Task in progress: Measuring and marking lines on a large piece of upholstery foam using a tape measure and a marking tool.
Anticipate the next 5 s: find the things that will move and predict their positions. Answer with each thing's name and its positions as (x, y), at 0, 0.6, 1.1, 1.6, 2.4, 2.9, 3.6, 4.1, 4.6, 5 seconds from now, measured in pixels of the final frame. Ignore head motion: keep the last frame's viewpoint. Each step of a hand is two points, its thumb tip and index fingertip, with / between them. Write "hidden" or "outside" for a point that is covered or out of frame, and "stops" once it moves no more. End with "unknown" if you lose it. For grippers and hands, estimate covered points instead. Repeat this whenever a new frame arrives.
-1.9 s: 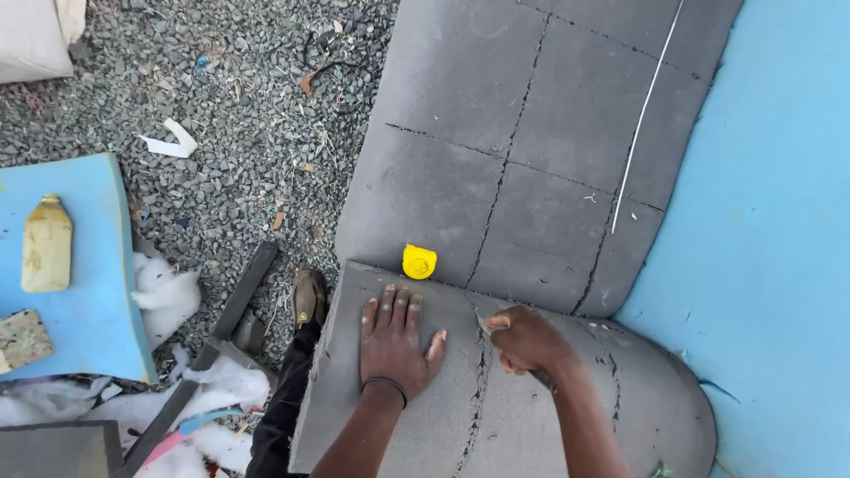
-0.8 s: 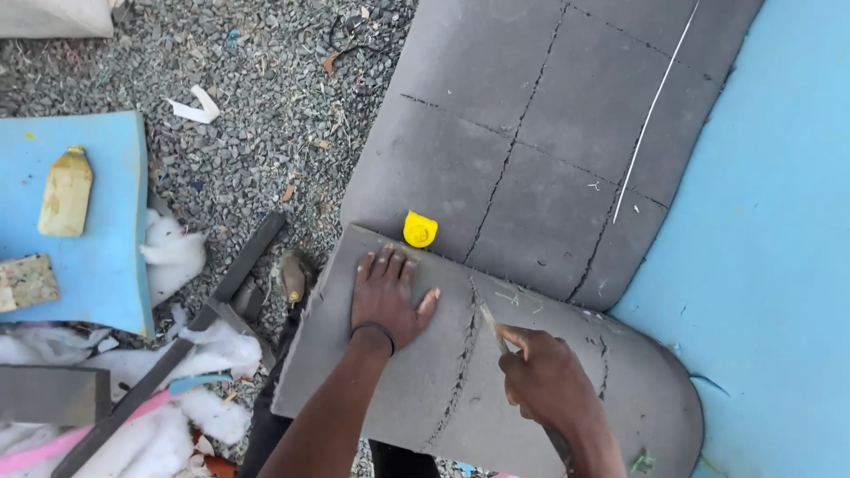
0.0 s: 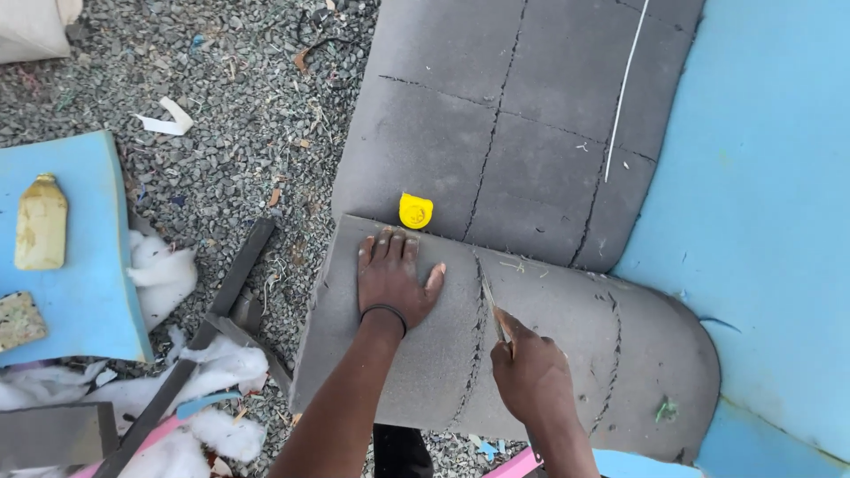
long-bladed knife: (502, 328) (501, 337) (495, 353) (479, 332) (470, 419) (455, 446) outside (437, 439) (434, 435) (429, 425)
left hand: (441, 267)/(410, 240) (461, 335)/(429, 272) (455, 343)/(427, 280) (455, 345)/(427, 280) (452, 336)/(424, 273) stops
right hand: (508, 346)/(500, 308) (501, 359)/(495, 330) (497, 378)/(492, 340) (480, 348)/(478, 313) (470, 433)/(476, 391) (455, 461)/(462, 419) outside (430, 449)/(435, 435) (432, 442)/(433, 425) (428, 435)/(428, 415)

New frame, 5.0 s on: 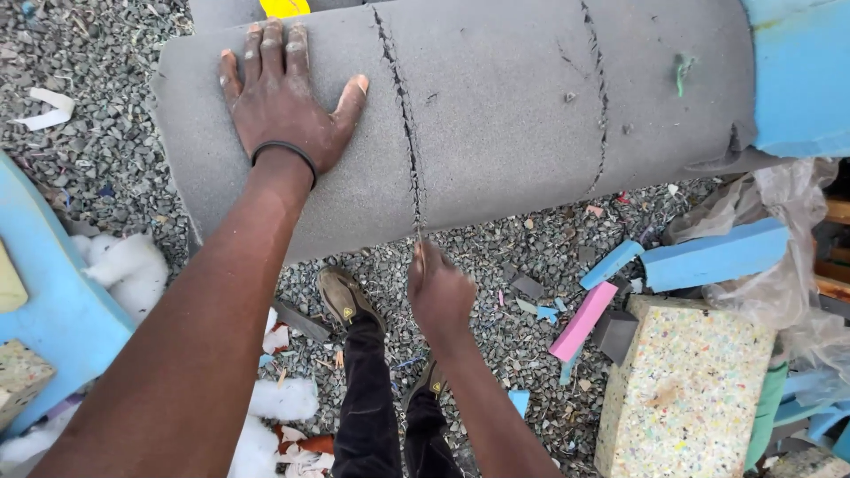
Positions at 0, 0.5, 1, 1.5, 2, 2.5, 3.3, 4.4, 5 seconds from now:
long-bladed knife: (420, 248) (439, 306) (583, 217) (626, 48) (611, 10) outside (588, 10) outside outside
left hand: (362, 80)/(299, 27) (362, 78)/(296, 22) (363, 82)/(300, 25) (447, 37)/(382, 4) (482, 50)/outside (489, 43)/outside (492, 44)/outside (492, 44)/outside (496, 33)/outside
right hand: (419, 254)/(418, 242) (436, 332)/(442, 316) (582, 271)/(597, 232) (647, 94)/(632, 37) (632, 66)/(616, 10) (609, 27)/outside (601, 27)/(573, 14) outside outside

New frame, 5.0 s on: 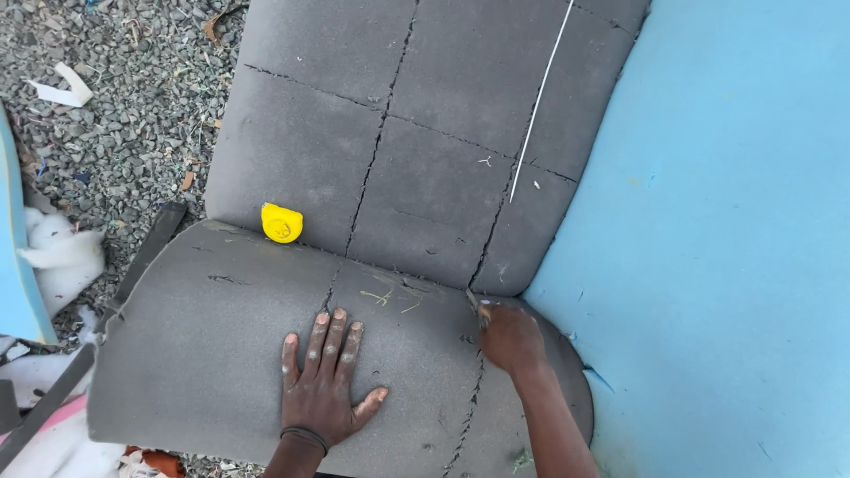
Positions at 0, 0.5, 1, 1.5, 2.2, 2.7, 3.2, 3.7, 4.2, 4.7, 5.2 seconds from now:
long-bladed knife: (478, 308) (479, 299) (477, 293) (478, 292) (482, 292) (483, 302) (490, 316) (496, 348) (502, 387) (490, 439) (463, 456)
right hand: (487, 330)/(487, 314) (487, 298)/(477, 290) (486, 294)/(474, 290) (489, 294)/(474, 288) (490, 293)/(481, 293) (496, 306)/(486, 301) (505, 326)/(489, 313) (518, 366)/(495, 342) (516, 406)/(508, 378) (486, 470)/(485, 433) outside/(468, 447)

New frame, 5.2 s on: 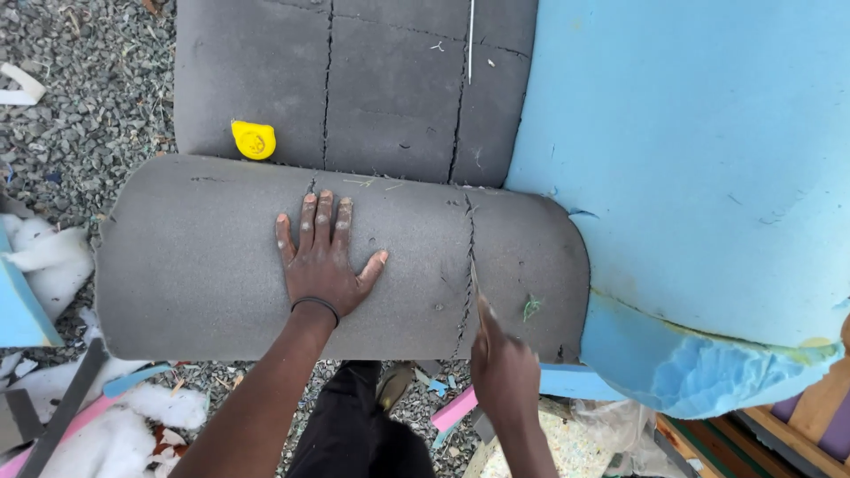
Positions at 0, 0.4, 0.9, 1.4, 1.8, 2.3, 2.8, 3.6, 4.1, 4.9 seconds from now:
long-bladed knife: (479, 305) (471, 309) (466, 328) (460, 359) (449, 380) (451, 363) (448, 356) (438, 363) (436, 368) (431, 407)
left hand: (384, 253)/(343, 201) (382, 254)/(342, 203) (427, 311)/(381, 251) (426, 313)/(380, 252) (425, 315)/(378, 254) (430, 307)/(385, 255) (430, 309)/(387, 255) (429, 303)/(386, 263) (431, 303)/(388, 260) (422, 309)/(385, 260)
right hand: (481, 332)/(482, 297) (474, 316)/(474, 282) (464, 329)/(468, 300) (458, 360)/(463, 333) (445, 403)/(459, 379) (446, 365)/(452, 356) (449, 356)/(447, 352) (433, 366)/(439, 358) (432, 372)/(435, 365) (433, 416)/(433, 399)

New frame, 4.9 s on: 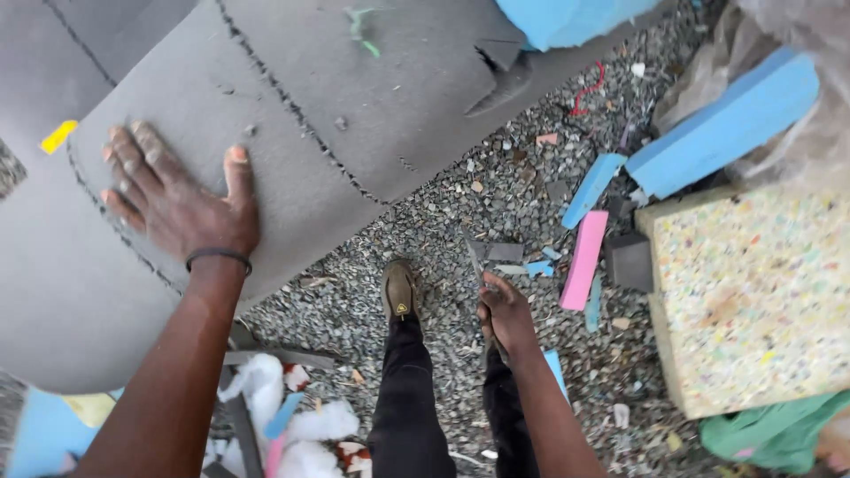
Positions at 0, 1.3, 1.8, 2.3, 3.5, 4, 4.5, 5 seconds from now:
long-bladed knife: (481, 281) (420, 240) (404, 201) (394, 191) (406, 188) stops
left hand: (235, 146)/(134, 123) (476, 94)/outside (416, 71)/(347, 12) (458, 86)/outside (438, 162)/(441, 162) (434, 163)/(436, 162) stops
right hand: (485, 289)/(484, 273) (421, 239)/(425, 227) (405, 206)/(411, 197) (405, 191)/(403, 183) (420, 187)/(408, 180) (422, 182)/(405, 178) (415, 181)/(404, 174) (414, 184)/(406, 177)

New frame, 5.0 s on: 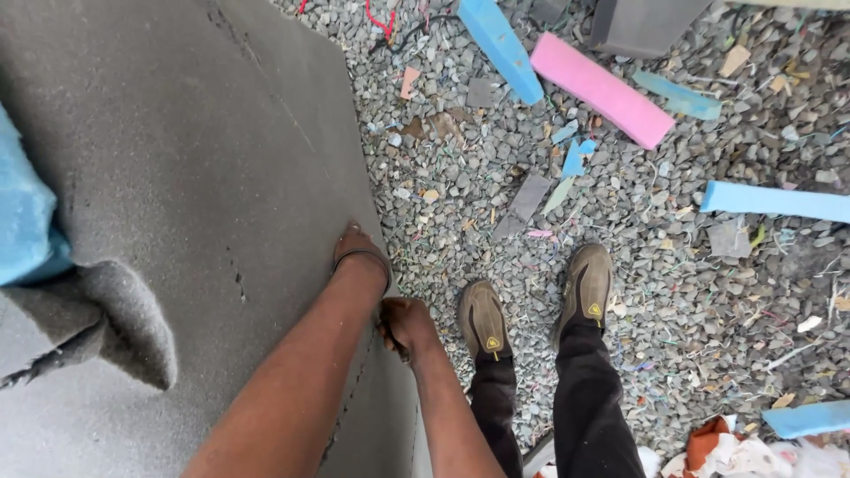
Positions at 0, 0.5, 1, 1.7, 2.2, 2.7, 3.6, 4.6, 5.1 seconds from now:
long-bladed knife: (385, 325) (391, 353) (392, 378) (363, 453) outside (385, 468) (438, 435) (419, 400) (421, 397)
left hand: (367, 271)/(373, 261) (382, 319)/(379, 300) (369, 343)/(373, 317) (382, 347)/(381, 320) (383, 344)/(391, 324) (377, 348)/(376, 346) (387, 452)/(377, 413) (401, 451)/(389, 417) (408, 441)/(393, 423)
right hand: (387, 312)/(379, 309) (385, 330)/(378, 323) (382, 344)/(370, 347) (361, 449)/(359, 413) outside unknown

